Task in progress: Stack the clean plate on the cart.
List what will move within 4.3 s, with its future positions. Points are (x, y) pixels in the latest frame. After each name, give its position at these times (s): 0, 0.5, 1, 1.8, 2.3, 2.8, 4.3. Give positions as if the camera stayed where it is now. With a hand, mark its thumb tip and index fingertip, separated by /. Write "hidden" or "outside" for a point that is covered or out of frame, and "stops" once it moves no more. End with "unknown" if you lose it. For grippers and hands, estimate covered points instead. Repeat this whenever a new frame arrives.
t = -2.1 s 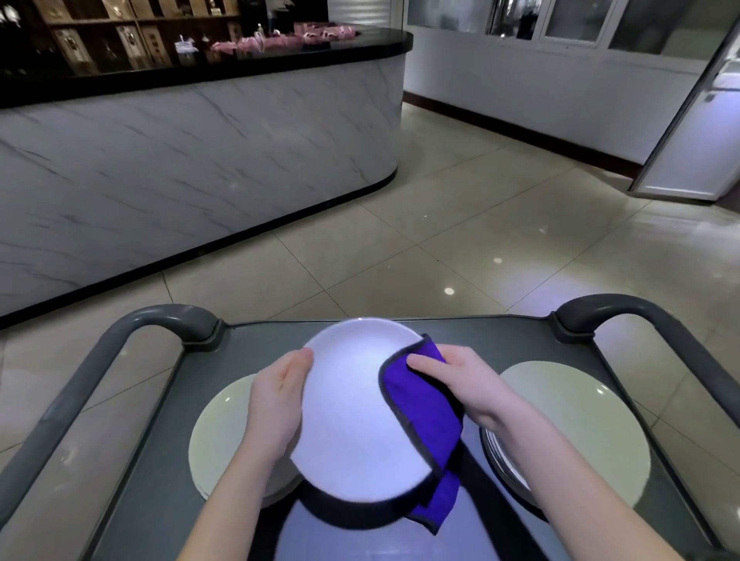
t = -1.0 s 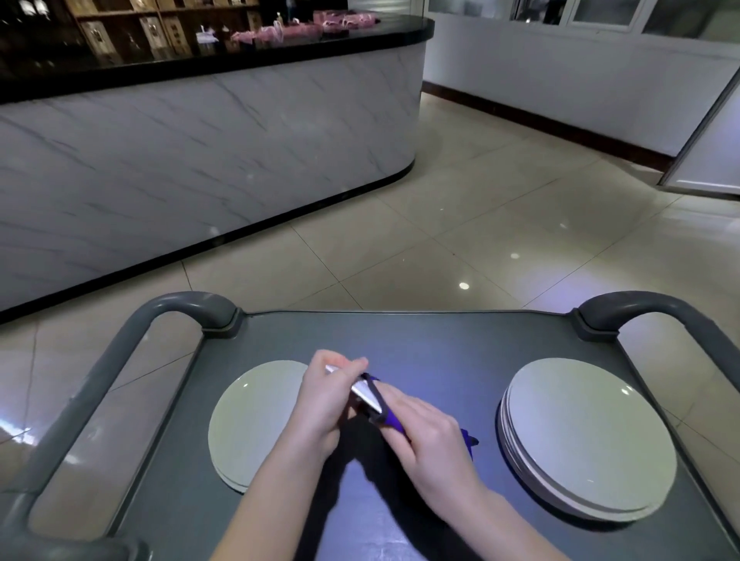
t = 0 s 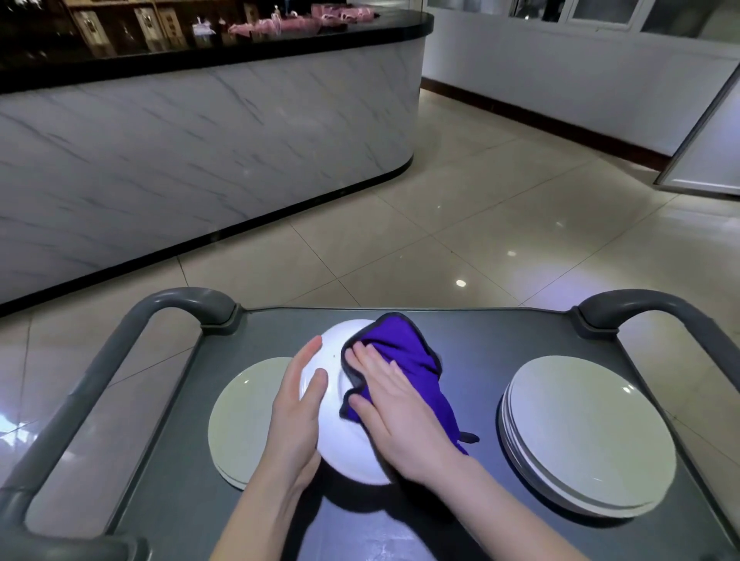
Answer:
white round plate: (364, 401) (368, 403) (365, 402) (355, 390) (347, 382) (357, 395) (302, 383)
purple and gray cloth: (405, 376) (406, 379) (400, 384) (409, 376) (392, 385) (399, 375) (422, 424)
left hand: (321, 371)/(322, 338) (327, 363)/(335, 330) (325, 357)/(335, 325) (299, 351)/(304, 323) (298, 345)/(302, 321) (310, 351)/(314, 329) (235, 403)/(236, 380)
right hand: (353, 393)/(349, 346) (349, 406)/(344, 355) (363, 370)/(350, 333) (398, 396)/(399, 351) (359, 464)/(341, 411) (353, 415)/(339, 368) (357, 370)/(350, 349)

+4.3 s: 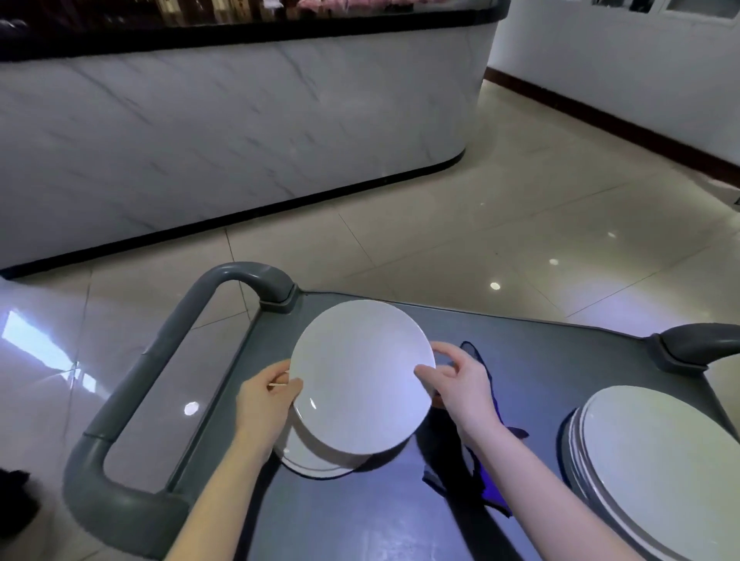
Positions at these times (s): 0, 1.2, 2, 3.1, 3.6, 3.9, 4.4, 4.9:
white round plate: (362, 376) (332, 411) (303, 405) stops
white round plate: (671, 474) (671, 474) (671, 474) (634, 459) (512, 405) (434, 378) (389, 376) (396, 387)
purple and gray cloth: (483, 457) (483, 457) (483, 457) (483, 457) (483, 457) (483, 457) (473, 438) (475, 436)
left hand: (296, 386)/(300, 363) (264, 413)/(271, 384) (558, 404)/(546, 384) (588, 455)/(580, 417) (460, 405)/(455, 364) (392, 372)/(374, 342) (339, 360)/(333, 335) (347, 371)/(343, 343)
right hand: (423, 372)/(418, 349) (383, 401)/(380, 392) (655, 453)/(655, 431) (726, 471)/(728, 442) (596, 431)/(590, 393) (498, 411)/(500, 378) (485, 369)/(491, 361) (476, 375)/(478, 367)

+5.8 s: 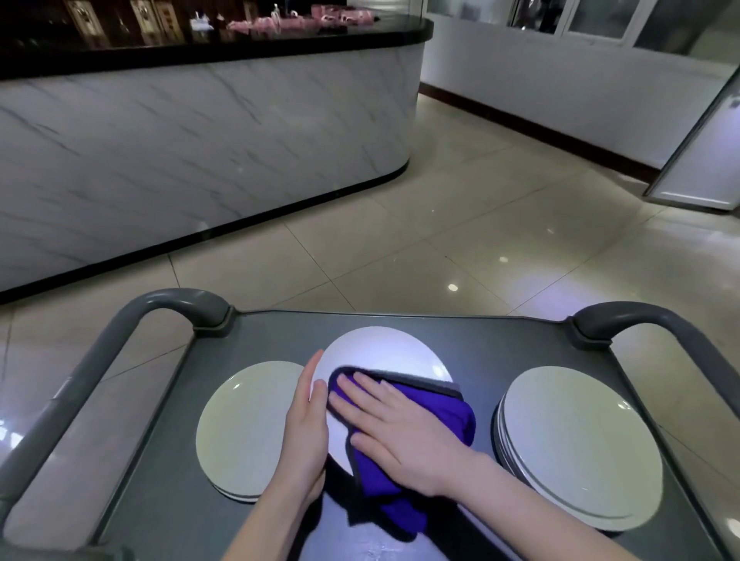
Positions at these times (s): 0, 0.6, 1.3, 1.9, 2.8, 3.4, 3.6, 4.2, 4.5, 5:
white round plate: (384, 399) (371, 398) (367, 406) (366, 395) (362, 411) (374, 403) (374, 407) (369, 412) (386, 421) (369, 408)
purple and gray cloth: (410, 430) (397, 434) (404, 426) (395, 418) (400, 415) (402, 411) (414, 406) (411, 417) (432, 418) (419, 404)
left hand: (318, 378)/(327, 349) (305, 377)/(311, 345) (294, 378)/(307, 352) (290, 366)/(309, 342) (289, 369)/(308, 351) (300, 363)/(321, 343) (310, 361)/(327, 344) (301, 365)/(317, 348) (322, 367)/(343, 349) (307, 356)/(318, 344)
right hand: (355, 432)/(333, 391) (346, 455)/(333, 401) (370, 466)/(349, 418) (331, 464)/(312, 412) (365, 469)/(340, 425) (348, 452)/(325, 407) (394, 427)/(378, 382) (381, 470)/(354, 428) (388, 386)/(375, 342) (411, 437)/(387, 401)

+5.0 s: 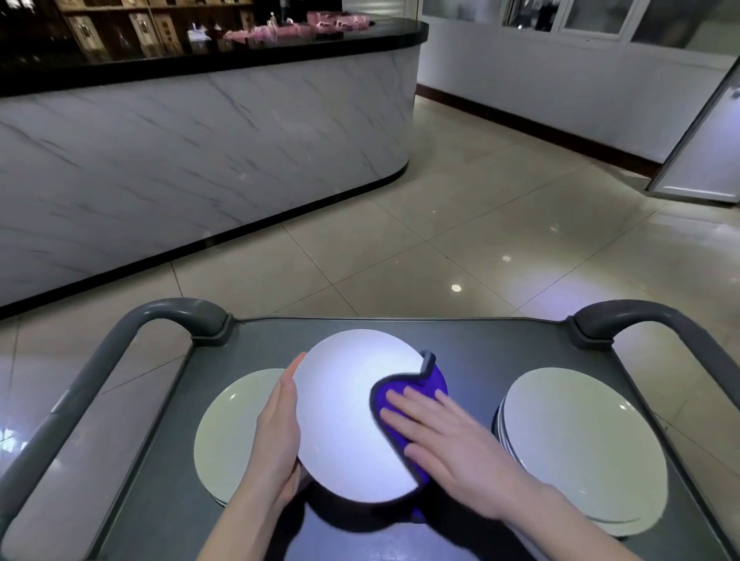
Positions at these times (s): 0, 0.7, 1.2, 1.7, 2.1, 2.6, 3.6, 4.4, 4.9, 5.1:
white round plate: (364, 415) (380, 423) (369, 411) (382, 436) (387, 442) (379, 383) (376, 402) (379, 392) (372, 403) (367, 395)
purple and gray cloth: (413, 411) (402, 406) (427, 426) (440, 425) (446, 424) (422, 427) (440, 419) (435, 422) (424, 415) (416, 439)
left hand: (301, 364)/(312, 351) (339, 396)/(335, 359) (326, 373)/(325, 347) (346, 383)/(346, 361) (360, 383)/(372, 361) (312, 363)/(318, 352) (319, 350)/(339, 347) (319, 355)/(334, 355) (312, 358)/(330, 361) (303, 361)/(319, 361)
right hand: (407, 444)/(383, 407) (411, 393)/(419, 346) (423, 401)/(420, 381) (421, 386)/(428, 397) (418, 390)/(425, 395) (429, 381)/(420, 375) (421, 377)/(421, 382) (423, 367)/(419, 372) (420, 370)/(413, 375) (412, 394)/(405, 393)

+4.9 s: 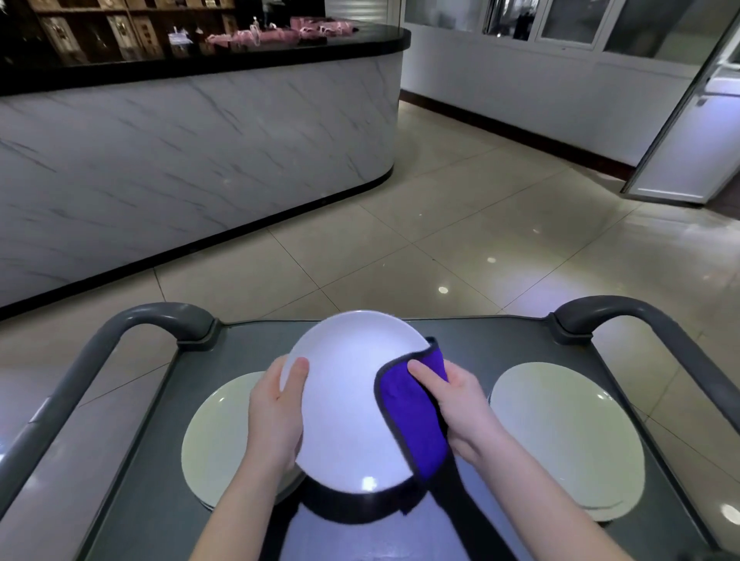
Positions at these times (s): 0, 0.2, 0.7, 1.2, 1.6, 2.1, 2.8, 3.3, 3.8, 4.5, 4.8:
white round plate: (361, 400) (356, 393) (366, 398) (369, 383) (369, 422) (361, 406) (363, 389) (361, 412) (372, 426) (360, 407) (360, 421)
purple and gray cloth: (413, 411) (405, 434) (417, 394) (424, 407) (413, 395) (420, 406) (415, 413) (412, 410) (421, 404) (412, 406) (409, 401)
left hand: (301, 358)/(319, 361) (292, 361)/(307, 360) (302, 334)/(308, 325) (311, 357)/(322, 354) (327, 358)/(335, 376) (329, 342)/(333, 359) (295, 354)/(317, 360) (300, 357)/(318, 368) (336, 352)/(349, 369) (310, 350)/(321, 364) (315, 355)/(330, 366)
right hand: (408, 367)/(401, 372) (400, 391)/(393, 390) (401, 357)/(403, 369) (414, 357)/(410, 362) (393, 360)/(404, 376) (402, 368)/(405, 376) (408, 364)/(404, 368) (400, 366)/(399, 376) (394, 364)/(408, 377) (399, 359)/(401, 373) (393, 361)/(400, 378)

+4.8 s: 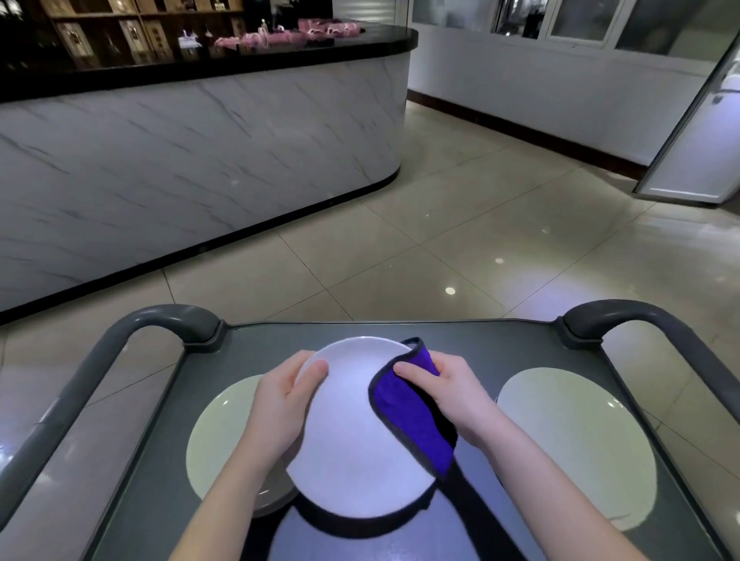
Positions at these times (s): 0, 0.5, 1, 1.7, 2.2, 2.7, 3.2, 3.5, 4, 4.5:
white round plate: (363, 427) (379, 376) (346, 409) (322, 427) (309, 422) (329, 427) (341, 453) (315, 426) (304, 416) (316, 401)
purple and gray cloth: (413, 407) (423, 419) (386, 425) (374, 424) (385, 391) (385, 387) (361, 391) (361, 384) (361, 407) (388, 433)
left hand: (318, 359)/(332, 371) (317, 366)/(306, 334) (357, 376)/(333, 373) (275, 399)/(290, 377) (249, 393)/(259, 370) (271, 400)/(285, 369) (276, 387)/(292, 363) (244, 383)/(242, 362) (250, 380)/(254, 354) (249, 385)/(243, 364)
right hand: (397, 366)/(404, 383) (423, 370)/(426, 389) (359, 445)/(361, 432) (340, 479)/(339, 463) (341, 408)/(335, 384) (334, 398)/(329, 366) (309, 416)/(301, 380) (367, 411)/(359, 367) (350, 495)/(338, 452) (392, 442)/(373, 410)

